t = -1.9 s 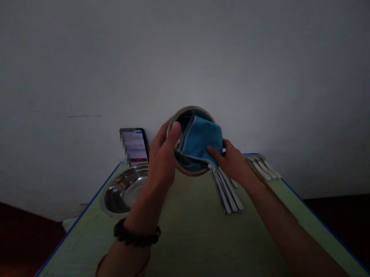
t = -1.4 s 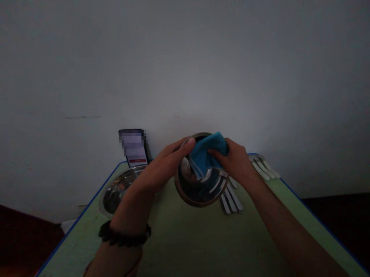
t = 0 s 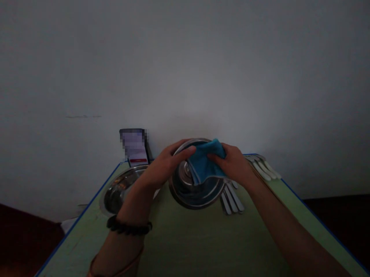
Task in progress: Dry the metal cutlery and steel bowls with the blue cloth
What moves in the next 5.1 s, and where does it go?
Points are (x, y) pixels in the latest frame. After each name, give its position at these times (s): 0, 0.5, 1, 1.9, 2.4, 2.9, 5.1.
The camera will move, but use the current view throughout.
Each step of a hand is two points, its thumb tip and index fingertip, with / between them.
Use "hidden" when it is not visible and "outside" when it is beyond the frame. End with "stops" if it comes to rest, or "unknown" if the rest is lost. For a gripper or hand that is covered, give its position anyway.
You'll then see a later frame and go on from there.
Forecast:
small steel bowl: (197, 174) (198, 164) (199, 161) (195, 153) (186, 151) (200, 159) (200, 149)
blue cloth: (206, 161) (208, 154) (209, 144) (214, 139) (224, 155) (208, 158) (203, 147)
left hand: (193, 147)/(199, 140) (190, 143)/(196, 133) (185, 133)/(196, 131) (182, 133)/(191, 127) (169, 131)/(177, 125) (191, 136)/(199, 133) (181, 130)/(193, 129)
right hand: (210, 154)/(211, 153) (213, 148)/(214, 150) (220, 140)/(217, 131) (227, 130)/(214, 129) (229, 138)/(221, 133) (208, 149)/(202, 148) (197, 164)/(195, 152)

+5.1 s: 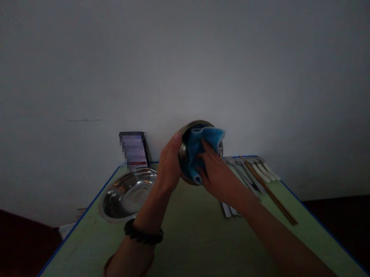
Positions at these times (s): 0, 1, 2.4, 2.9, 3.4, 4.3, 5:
small steel bowl: (200, 152) (200, 160) (200, 151) (210, 147) (209, 151) (208, 158) (205, 153)
blue cloth: (202, 150) (207, 153) (195, 166) (201, 157) (191, 158) (199, 158) (197, 162)
left hand: (181, 134)/(193, 132) (198, 141)/(205, 132) (175, 133)/(193, 133) (193, 138)/(198, 124) unknown
right hand: (197, 167)/(195, 155) (197, 171)/(199, 150) (193, 178)/(181, 162) (198, 160)/(189, 140) (184, 178)/(183, 159) (190, 170)/(193, 143) (194, 167)/(188, 144)

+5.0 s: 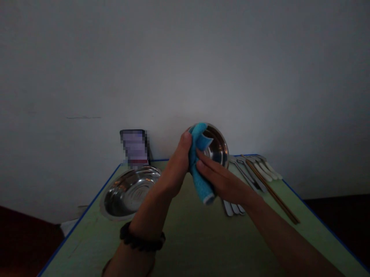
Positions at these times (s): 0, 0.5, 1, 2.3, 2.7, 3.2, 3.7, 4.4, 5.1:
small steel bowl: (208, 151) (210, 148) (198, 144) (205, 152) (194, 148) (204, 160) (204, 161) (184, 147) (191, 159)
blue cloth: (201, 160) (200, 162) (197, 172) (198, 166) (205, 159) (214, 153) (204, 159) (197, 167) (210, 163)
left hand: (190, 133)/(200, 129) (191, 130)/(204, 126) (177, 128)/(183, 124) (183, 131)/(194, 138) (176, 125)/(186, 125) (187, 134)/(196, 136) (187, 137)/(198, 144) (163, 134)/(172, 134) (183, 132)/(184, 137)
right hand: (198, 165)/(191, 141) (196, 171)/(192, 140) (192, 181)/(183, 162) (187, 187)/(177, 158) (192, 178)/(190, 159) (194, 167)/(198, 144) (188, 175)/(184, 152) (211, 168)/(193, 156) (212, 162)/(209, 163)

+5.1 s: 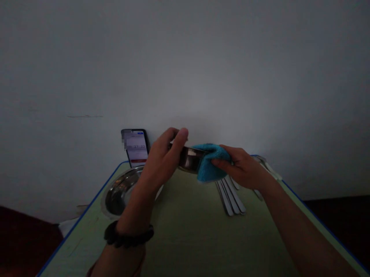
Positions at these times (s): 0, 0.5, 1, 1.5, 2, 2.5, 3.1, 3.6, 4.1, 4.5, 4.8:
small steel bowl: (193, 158) (203, 173) (201, 150) (204, 177) (210, 162) (200, 181) (200, 179) (196, 175) (196, 181) (193, 184) (188, 180)
blue cloth: (212, 162) (219, 166) (232, 150) (221, 164) (237, 150) (218, 164) (218, 163) (217, 164) (214, 172) (213, 176) (212, 175)
left hand: (186, 131)/(186, 136) (207, 151)/(197, 165) (175, 128)/(183, 142) (200, 146)/(200, 163) (189, 138)/(192, 148) (206, 154)/(199, 167) (199, 149)/(192, 164) (198, 149)/(191, 162) (199, 157)/(199, 161) (196, 162)/(199, 163) (196, 157)/(197, 160)
right hand: (213, 161)/(210, 162) (212, 156)/(215, 163) (235, 132)/(233, 148) (218, 147)/(218, 159) (233, 134)/(229, 147) (211, 158)/(216, 160) (212, 154)/(214, 157) (212, 156)/(216, 158) (206, 164)/(212, 166) (203, 165)/(208, 162) (205, 164)/(207, 158)

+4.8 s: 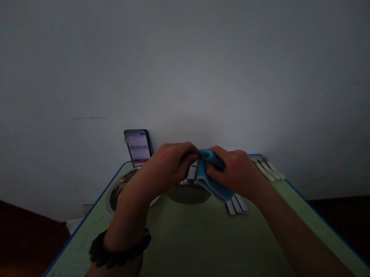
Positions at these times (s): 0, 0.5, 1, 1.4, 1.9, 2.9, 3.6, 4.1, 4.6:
small steel bowl: (189, 179) (188, 169) (193, 177) (204, 178) (205, 180) (202, 179) (202, 178) (207, 186) (206, 180)
blue cloth: (213, 175) (215, 166) (216, 171) (219, 174) (219, 175) (221, 173) (216, 175) (226, 176) (229, 169)
left hand: (197, 157)/(198, 159) (187, 148)/(188, 150) (195, 153)/(195, 157) (200, 158)/(201, 160) (199, 161)/(201, 158) (192, 158)/(194, 156) (200, 160)/(201, 161) (211, 156)/(205, 169) (207, 155)/(200, 171)
right hand: (206, 164)/(208, 158) (210, 158)/(214, 156) (210, 159)/(214, 158) (209, 162)/(216, 160) (209, 164)/(216, 162) (211, 163)/(219, 161) (208, 163)/(216, 162) (212, 161)/(223, 167) (217, 152)/(224, 161)

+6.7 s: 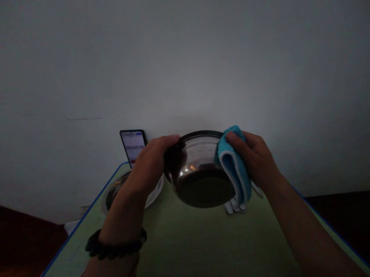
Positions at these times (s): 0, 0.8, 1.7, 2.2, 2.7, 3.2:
small steel bowl: (201, 168) (203, 174) (201, 175) (204, 180) (201, 174) (199, 167)
blue cloth: (234, 162) (230, 168) (228, 168) (228, 171) (226, 166) (229, 164)
left hand: (173, 140)/(178, 140) (198, 138)/(193, 157) (197, 138)/(195, 157) (203, 150)/(200, 170) (195, 145)/(191, 163) (188, 138)/(191, 152)
right hand: (227, 136)/(232, 153) (219, 143)/(227, 157) (219, 141)/(225, 155) (213, 147)/(220, 159) (216, 142)/(222, 155) (221, 138)/(222, 151)

